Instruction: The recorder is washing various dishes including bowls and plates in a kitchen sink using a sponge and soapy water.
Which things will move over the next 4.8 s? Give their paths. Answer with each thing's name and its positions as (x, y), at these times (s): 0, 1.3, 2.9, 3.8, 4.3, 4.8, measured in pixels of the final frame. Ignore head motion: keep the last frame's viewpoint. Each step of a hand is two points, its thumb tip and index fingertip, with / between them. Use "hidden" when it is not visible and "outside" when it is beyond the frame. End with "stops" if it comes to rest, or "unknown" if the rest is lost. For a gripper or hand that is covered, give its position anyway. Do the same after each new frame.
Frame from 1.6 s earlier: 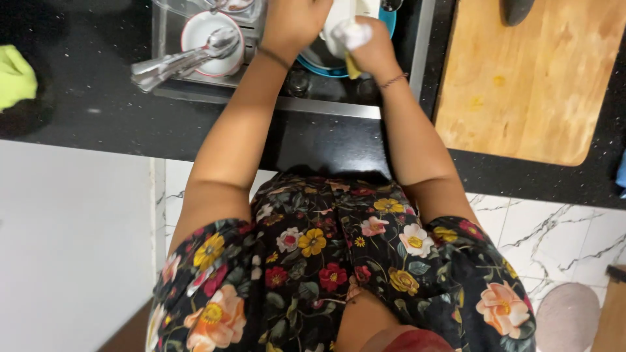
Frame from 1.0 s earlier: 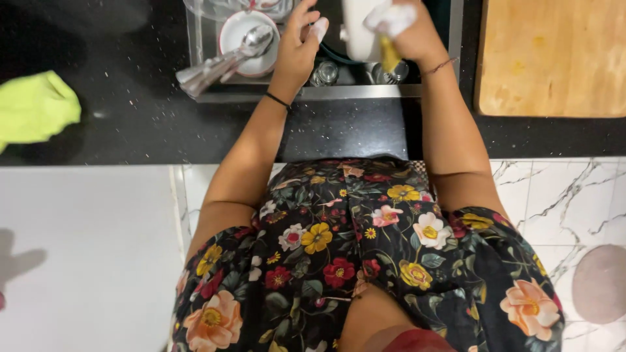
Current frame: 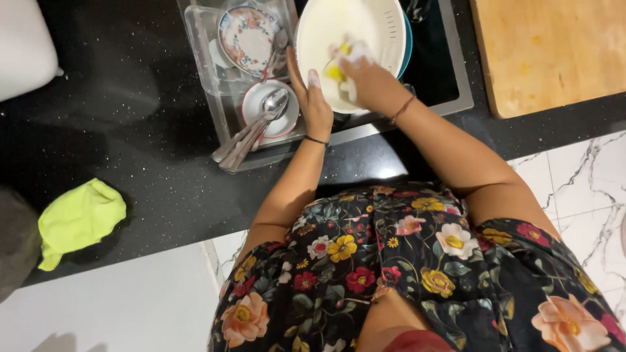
white plastic colander bowl: (350, 47) (329, 47) (334, 54) (335, 50) (345, 50) (333, 45)
soapy yellow sponge: (338, 66) hidden hidden (343, 66) (351, 77) (324, 78)
left hand: (314, 71)/(293, 49) (299, 71)/(279, 50) (310, 62)/(289, 36) (311, 65)/(291, 38) (318, 61)/(294, 34) (299, 65)/(276, 40)

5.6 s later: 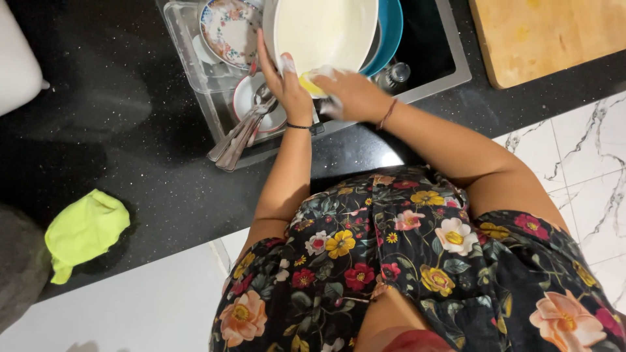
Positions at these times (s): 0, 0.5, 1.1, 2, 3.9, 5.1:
soapy yellow sponge: (312, 85) (300, 71) (310, 82) (312, 77) (323, 4) (320, 64)
left hand: (285, 54)/(258, 30) (310, 60)/(255, 43) (283, 58)/(255, 33) (300, 61)/(254, 44) (293, 66)/(273, 37) (287, 67)/(256, 36)
right hand: (331, 105)/(316, 75) (323, 91)/(314, 74) (330, 103)/(314, 73) (326, 96)/(313, 73) (330, 6)/outside (330, 76)/(326, 55)

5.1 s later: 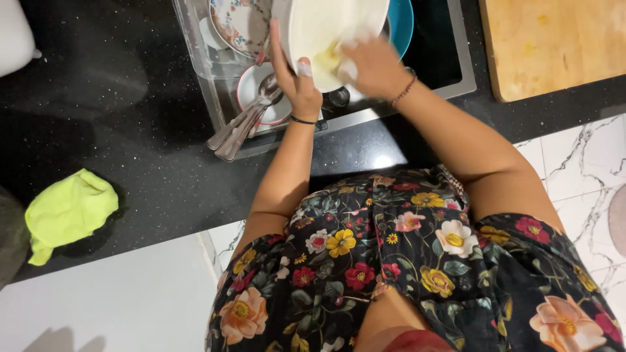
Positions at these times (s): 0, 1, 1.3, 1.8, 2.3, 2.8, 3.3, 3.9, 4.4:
white plastic colander bowl: (328, 34) (334, 35) (342, 32) (340, 37) (341, 27) (345, 28) (330, 29) (386, 56) (401, 31)
soapy yellow sponge: (331, 59) (335, 52) (327, 79) (329, 72) (329, 81) (329, 77) (344, 55) (431, 56) outside
left hand: (301, 58)/(271, 23) (316, 57)/(287, 22) (313, 57)/(286, 23) (303, 51)/(279, 18) (314, 58)/(281, 21) (313, 60)/(289, 20) (296, 57)/(274, 21) (348, 55)/(329, 21) (374, 37)/(374, 44)
right hand: (340, 72)/(338, 51) (344, 62)/(342, 49) (335, 90)/(324, 73) (347, 86)/(330, 69) (334, 99)/(323, 81) (339, 85)/(329, 62) (345, 61)/(347, 57) (418, 91)/(407, 69) outside

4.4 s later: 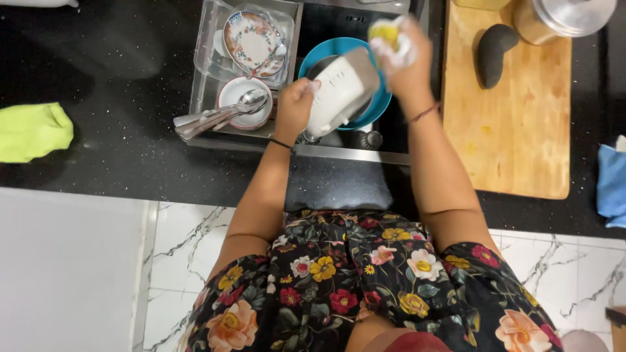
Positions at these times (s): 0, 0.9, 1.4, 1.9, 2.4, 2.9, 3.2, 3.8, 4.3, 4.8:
white plastic colander bowl: (340, 92) (327, 53) (322, 50) (327, 63) (331, 83) (329, 89) (321, 70) (324, 62) (314, 56) (290, 43)
soapy yellow sponge: (384, 35) (299, 59) (290, 68) (302, 68) (356, 42) (337, 46) (338, 31) (368, 20) (371, 31) (314, 70)
left hand: (318, 87)/(318, 94) (295, 76)/(297, 85) (285, 76)/(291, 83) (293, 76)/(294, 90) (300, 83)/(294, 98) (312, 85)/(305, 96) (297, 76)/(292, 92) (272, 71)/(281, 71) (255, 69)/(267, 59) (242, 73)/(255, 53)
right hand: (369, 42)/(378, 31) (305, 63)/(307, 41) (290, 79)/(292, 60) (308, 67)/(310, 57) (360, 49)/(350, 39) (341, 52)/(331, 34) (336, 48)/(334, 25) (382, 21)/(372, 11) (380, 24)/(363, 6) (305, 82)/(323, 46)

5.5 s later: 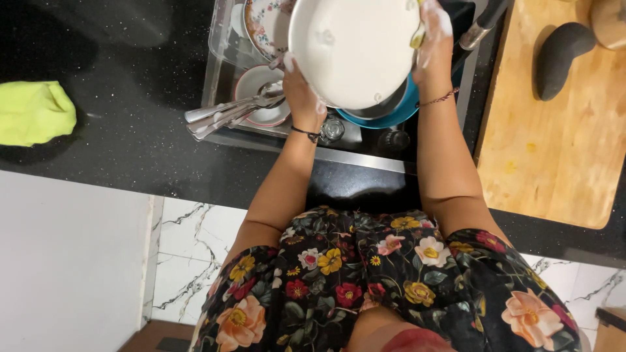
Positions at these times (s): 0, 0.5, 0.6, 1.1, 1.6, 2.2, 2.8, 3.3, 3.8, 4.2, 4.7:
white plastic colander bowl: (354, 47) (343, 48) (343, 52) (347, 49) (371, 66) (378, 65) (357, 43) (355, 40) (367, 50) (383, 67) (365, 57)
soapy yellow sponge: (419, 34) (356, 47) (383, 15) (385, 25) (382, 31) (405, 6) (340, 89) (391, 87) (446, 28) (423, 17) (399, 38)
left hand: (298, 63)/(301, 53) (299, 60)/(309, 51) (303, 63)/(314, 55) (307, 64)/(309, 50) (328, 70)/(335, 64) (340, 72)/(349, 73) (320, 68)/(301, 54) (338, 65)/(311, 43) (310, 56)/(312, 39) (324, 55)/(341, 53) (314, 56)/(332, 52)
right hand: (431, 6)/outside (362, 57)/(350, 32) (375, 39)/(363, 17) (368, 63)/(364, 45) (381, 50)/(372, 38) (396, 14)/(390, 11) (336, 113)/(321, 93) (370, 109)/(411, 69) (465, 35)/outside (423, 26)/(415, 11) (385, 61)/(392, 43)

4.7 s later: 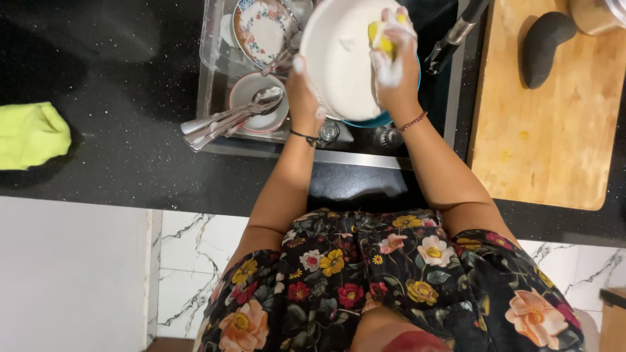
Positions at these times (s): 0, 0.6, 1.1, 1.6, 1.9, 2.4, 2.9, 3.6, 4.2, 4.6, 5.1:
white plastic colander bowl: (350, 57) (341, 54) (339, 51) (341, 55) (334, 46) (341, 52) (339, 51) (343, 42) (358, 32) (355, 43) (347, 50)
soapy yellow sponge: (381, 36) (343, 71) (340, 76) (366, 14) (331, 66) (357, 27) (372, 12) hidden hidden (329, 88) (329, 79)
left hand: (299, 59)/(317, 54) (285, 57)/(303, 46) (281, 58)/(302, 48) (287, 60)/(305, 49) (277, 58)/(298, 46) (284, 59)/(302, 47) (286, 60)/(302, 49) (303, 65)/(290, 50) (290, 59)/(296, 37) (320, 65)/(285, 35) (312, 69)/(289, 37)
right hand: (370, 60)/(375, 41) (350, 73)/(359, 67) (347, 83)/(352, 72) (368, 52)/(373, 25) (346, 82)/(341, 54) (365, 58)/(363, 35) (369, 44)/(374, 13) (400, 52)/(376, 48) (354, 82)/(358, 72) (329, 112)/(323, 87) (346, 116)/(330, 87)

